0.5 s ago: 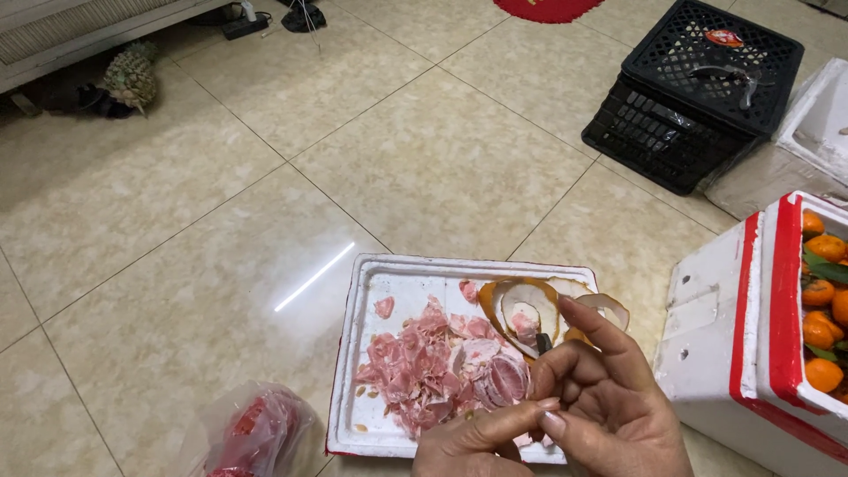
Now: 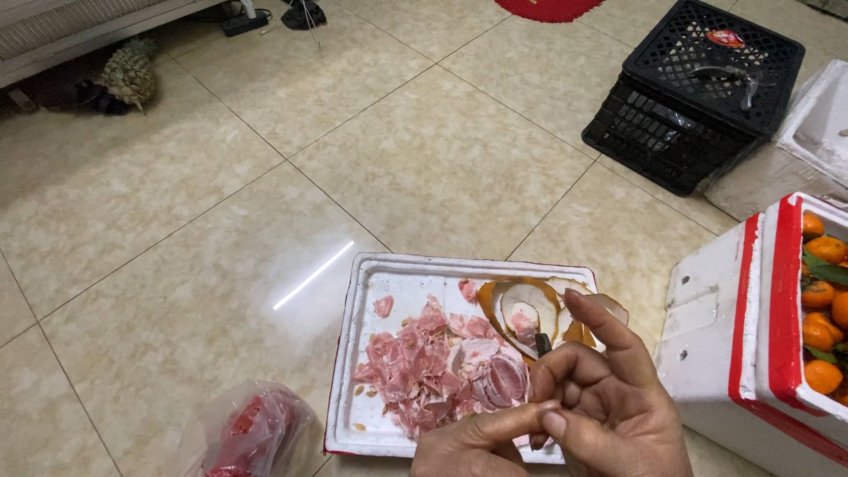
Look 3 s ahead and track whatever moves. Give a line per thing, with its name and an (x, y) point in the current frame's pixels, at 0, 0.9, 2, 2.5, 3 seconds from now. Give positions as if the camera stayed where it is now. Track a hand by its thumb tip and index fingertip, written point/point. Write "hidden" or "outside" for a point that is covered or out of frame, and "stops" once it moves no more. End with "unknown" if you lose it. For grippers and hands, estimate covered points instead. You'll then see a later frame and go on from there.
pink pomelo segment: (505, 382) (505, 382) (441, 404) (456, 389) (445, 383)
left hand: (541, 472)/(556, 401) (542, 461)/(543, 397) (415, 362)/(434, 356) (442, 360)/(455, 354) (422, 361)/(436, 360)
right hand: (548, 419)/(574, 296) (544, 418)/(558, 300) (464, 396)/(460, 387) (471, 381)/(472, 384) (474, 383)/(478, 392)

